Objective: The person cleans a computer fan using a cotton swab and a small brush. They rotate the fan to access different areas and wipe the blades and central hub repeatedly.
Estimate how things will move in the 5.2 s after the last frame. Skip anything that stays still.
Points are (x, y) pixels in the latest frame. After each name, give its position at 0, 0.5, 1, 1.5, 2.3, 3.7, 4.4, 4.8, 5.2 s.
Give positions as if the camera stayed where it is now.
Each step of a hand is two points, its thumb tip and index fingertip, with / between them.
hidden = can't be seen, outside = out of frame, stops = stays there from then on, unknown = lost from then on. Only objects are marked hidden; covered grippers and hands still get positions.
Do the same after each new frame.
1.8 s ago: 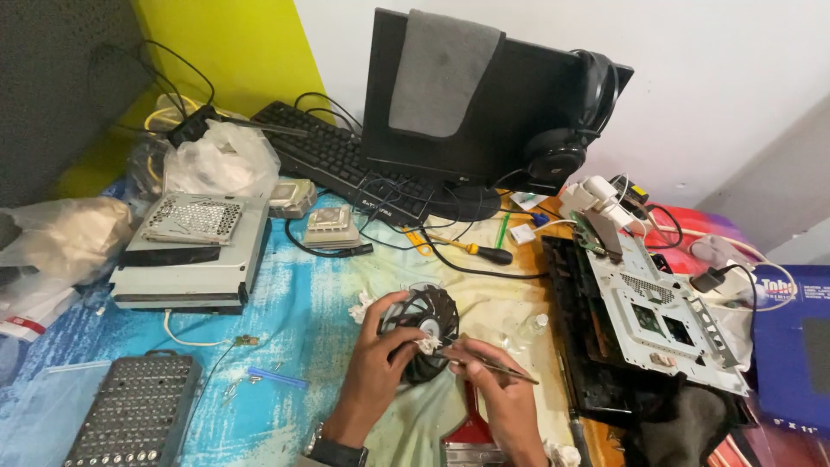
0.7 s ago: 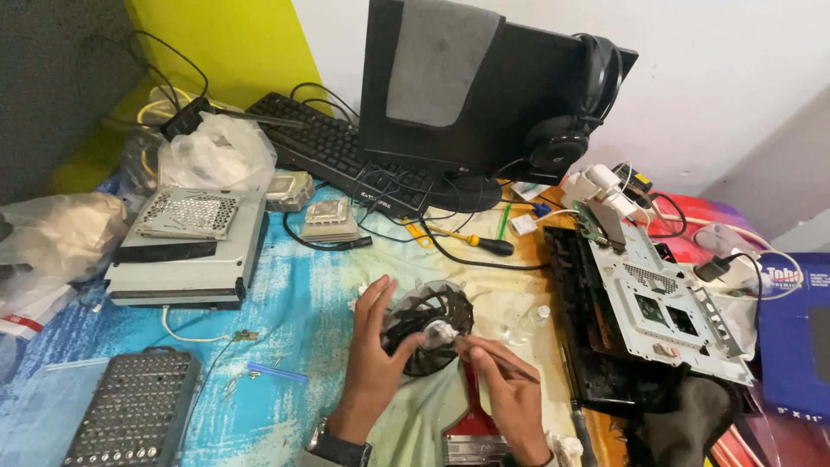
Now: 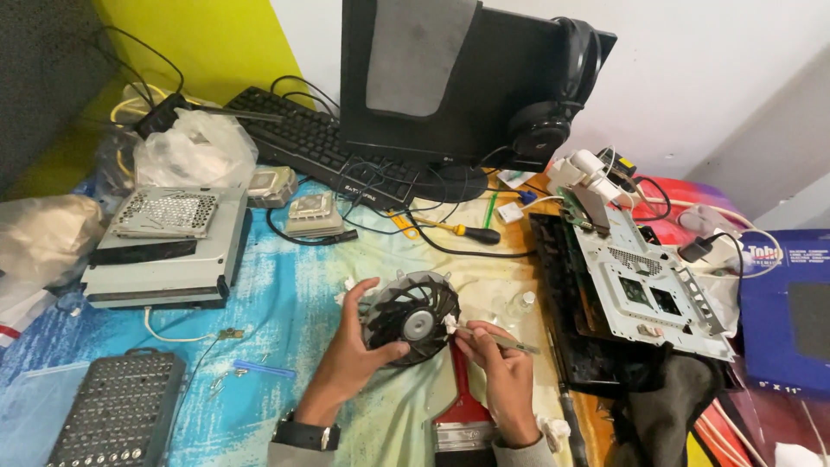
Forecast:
metal tweezers: (498, 340) (491, 343) (490, 347) (488, 346) (495, 349) (500, 345) (475, 346) (481, 344) (485, 348)
left hand: (410, 343)/(375, 281) (403, 329)/(392, 303) (414, 335)/(413, 309) (417, 335)/(416, 321) (415, 330)/(408, 335) (412, 334)/(408, 318) (414, 337)/(408, 336) (413, 337)/(408, 340) (413, 337)/(411, 333)
right hand: (478, 329)/(465, 327) (473, 330)/(454, 338) (475, 332)/(461, 328) (467, 332)/(450, 333) (473, 337)/(459, 331) (478, 333)/(466, 332) (455, 328)/(447, 325) (461, 332)/(449, 330) (466, 331)/(457, 326)

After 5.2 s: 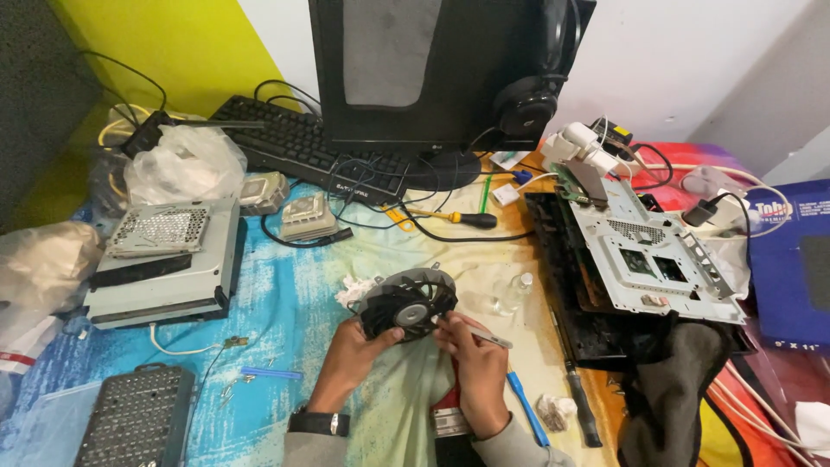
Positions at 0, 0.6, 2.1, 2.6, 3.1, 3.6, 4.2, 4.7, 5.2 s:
metal tweezers: (475, 333) (470, 331) (483, 333) (481, 327) (470, 331) (484, 332) (478, 327) (479, 327) (498, 321)
small white cotton wad: (436, 319) (428, 321) (446, 297) (447, 296) (441, 314) hidden hidden hidden hidden
left hand: (403, 330)/(402, 325) (404, 328)/(398, 329) (396, 320)/(394, 302) (402, 326)/(396, 318) (408, 324)/(407, 315) (403, 323)/(401, 318) (403, 323)/(402, 308) (407, 327)/(406, 312) (394, 320)/(394, 309)
right hand: (453, 319)/(445, 315) (446, 320)/(437, 317) (463, 315)/(465, 319) (462, 310)/(462, 313) (449, 312)/(450, 315) (464, 314)/(464, 323) (453, 320)/(458, 302) (454, 319)/(451, 313) (478, 314)/(475, 310)

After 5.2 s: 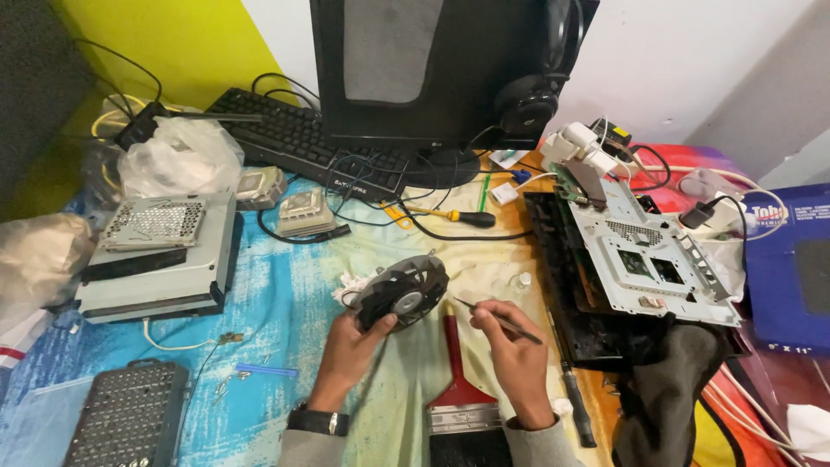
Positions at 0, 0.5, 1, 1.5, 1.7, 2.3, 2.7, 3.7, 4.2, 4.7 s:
black round cooling fan: (403, 293) (418, 309) (432, 319) (413, 297) (376, 286) (391, 319) (395, 329) stops
metal tweezers: (499, 320) (498, 317) (476, 313) (520, 318) (489, 320) (468, 329) (468, 325) (450, 335) stops
small white cotton wad: hidden (421, 286) (434, 296) (478, 271) (444, 291) (418, 313) (416, 308) (399, 314) (403, 317) (404, 320)
left hand: (394, 317)/(394, 306) (383, 334)/(424, 306) (423, 347)/(444, 322) (403, 328)/(394, 287) (367, 304)/(365, 297) (377, 309)/(363, 305) (367, 309)/(337, 318) (390, 316)/(395, 305) (396, 322)/(399, 313) (395, 322)/(400, 315)
right hand: (479, 313)/(476, 309) (475, 311)/(483, 301) (458, 309)/(461, 302) (505, 303)/(505, 295) (471, 309)/(462, 302) (449, 319)/(434, 314) (448, 318)/(437, 311) (429, 339)/(419, 314) (429, 338)/(421, 312) (430, 338)/(418, 321)

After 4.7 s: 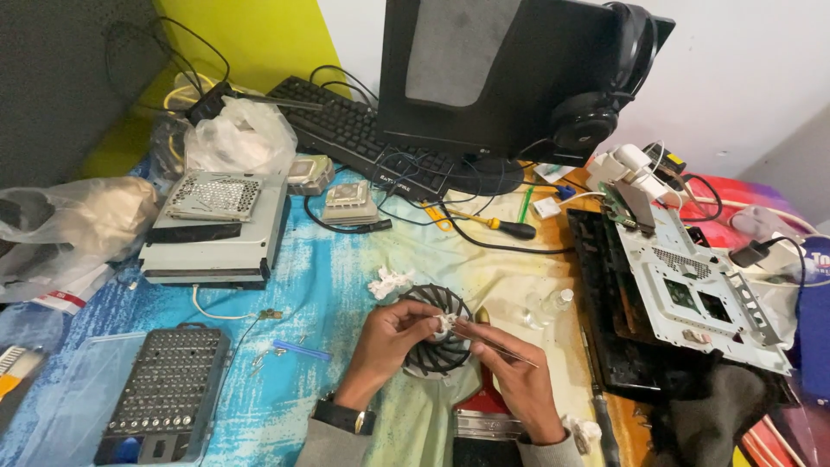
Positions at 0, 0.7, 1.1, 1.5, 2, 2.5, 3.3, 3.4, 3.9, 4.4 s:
black round cooling fan: (433, 332) (433, 332) (433, 332) (433, 332) (433, 332) (433, 332) (434, 332) (435, 329) (450, 319) (441, 298)
metal tweezers: (495, 346) (493, 353) (503, 344) (503, 345) (500, 348) (502, 347) (505, 341) (506, 342) (522, 340) (534, 338)
small white cotton wad: (446, 322) (443, 326) (449, 321) (448, 328) (448, 330) (451, 335) (461, 324) (462, 322) (478, 315) (494, 306)
left hand: (437, 323)/(441, 316) (439, 325)/(442, 320) (443, 331)/(449, 311) (443, 328)/(448, 318) (444, 334)/(440, 323) (447, 338)/(444, 331) (426, 323)/(365, 297) (427, 320)/(384, 297) (448, 325)/(426, 299) (438, 318)/(429, 301)
right hand: (472, 343)/(461, 325) (466, 347)/(453, 329) (483, 334)/(467, 328) (480, 338)/(466, 330) (480, 342)/(465, 330) (485, 343)/(467, 332) (486, 332)/(473, 327) (488, 330)/(474, 328) (511, 326)/(491, 323) (521, 322)/(506, 315)

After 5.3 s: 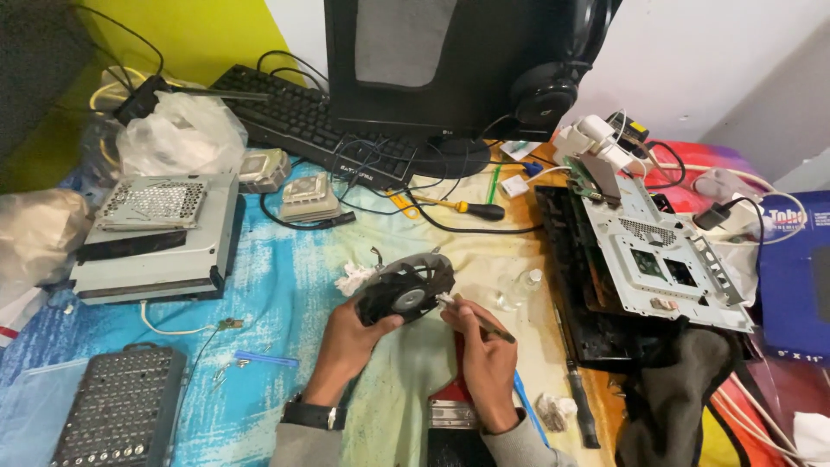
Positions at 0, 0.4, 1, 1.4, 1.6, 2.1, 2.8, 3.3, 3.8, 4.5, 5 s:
black round cooling fan: (406, 291) (408, 293) (404, 288) (415, 297) (415, 298) (415, 291) (421, 293) (421, 292) (426, 295) (410, 285) (410, 286)
metal tweezers: (482, 320) (472, 322) (493, 321) (476, 320) (479, 317) (490, 318) (481, 313) (465, 317) (461, 313) (488, 318) (467, 305)
left hand: (404, 316)/(392, 299) (407, 318)/(393, 299) (410, 315)/(390, 295) (418, 320)/(402, 296) (413, 321)/(398, 296) (413, 315)/(396, 294) (414, 318)/(400, 313) (416, 319)/(406, 312) (417, 325)/(409, 317) (408, 313)/(396, 301) (408, 313)/(399, 303)
right hand: (465, 308)/(452, 302) (456, 305)/(442, 301) (479, 306)/(460, 304) (461, 305)/(443, 305) (461, 303)/(444, 304) (475, 305)/(463, 303) (465, 302)/(457, 297) (452, 311)/(444, 301) (449, 307)/(450, 295) (469, 306)/(463, 305) (448, 292)/(448, 296)

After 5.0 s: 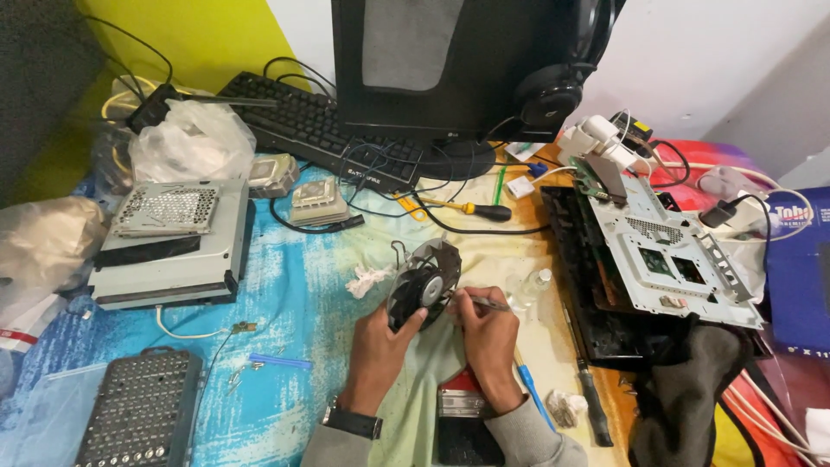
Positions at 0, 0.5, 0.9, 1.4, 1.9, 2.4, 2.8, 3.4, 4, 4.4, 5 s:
black round cooling fan: (424, 285) (427, 286) (422, 282) (424, 283) (425, 285) (428, 291) (371, 263) (353, 284) (360, 296) (366, 297) (358, 294)
metal tweezers: (481, 304) (475, 303) (499, 305) (481, 302) (477, 307) (498, 313) (519, 310) (475, 331) (437, 395) (442, 364) (451, 352)
small white cotton wad: (453, 301) (449, 299) (457, 291) (449, 294) (446, 298) (455, 306) (474, 292) (427, 336) (385, 353) (397, 352) (400, 343)
left hand: (423, 311)/(413, 302) (423, 313)/(414, 308) (418, 309)/(407, 318) (423, 309)/(413, 305) (422, 308)/(413, 305) (421, 311)/(389, 284) (366, 289)/(328, 270) (330, 286)/(334, 261) (311, 283)/(343, 280) (313, 285)/(335, 293) (301, 289)/(320, 284)
right hand: (462, 291)/(462, 295) (458, 296)/(459, 299) (479, 293)/(474, 299) (463, 291)/(463, 296) (459, 296)/(462, 306) (476, 300)/(479, 309) (499, 295)/(499, 301) (452, 331)/(463, 339) (404, 378)/(414, 382) (410, 352)/(409, 359) (424, 339)/(427, 349)

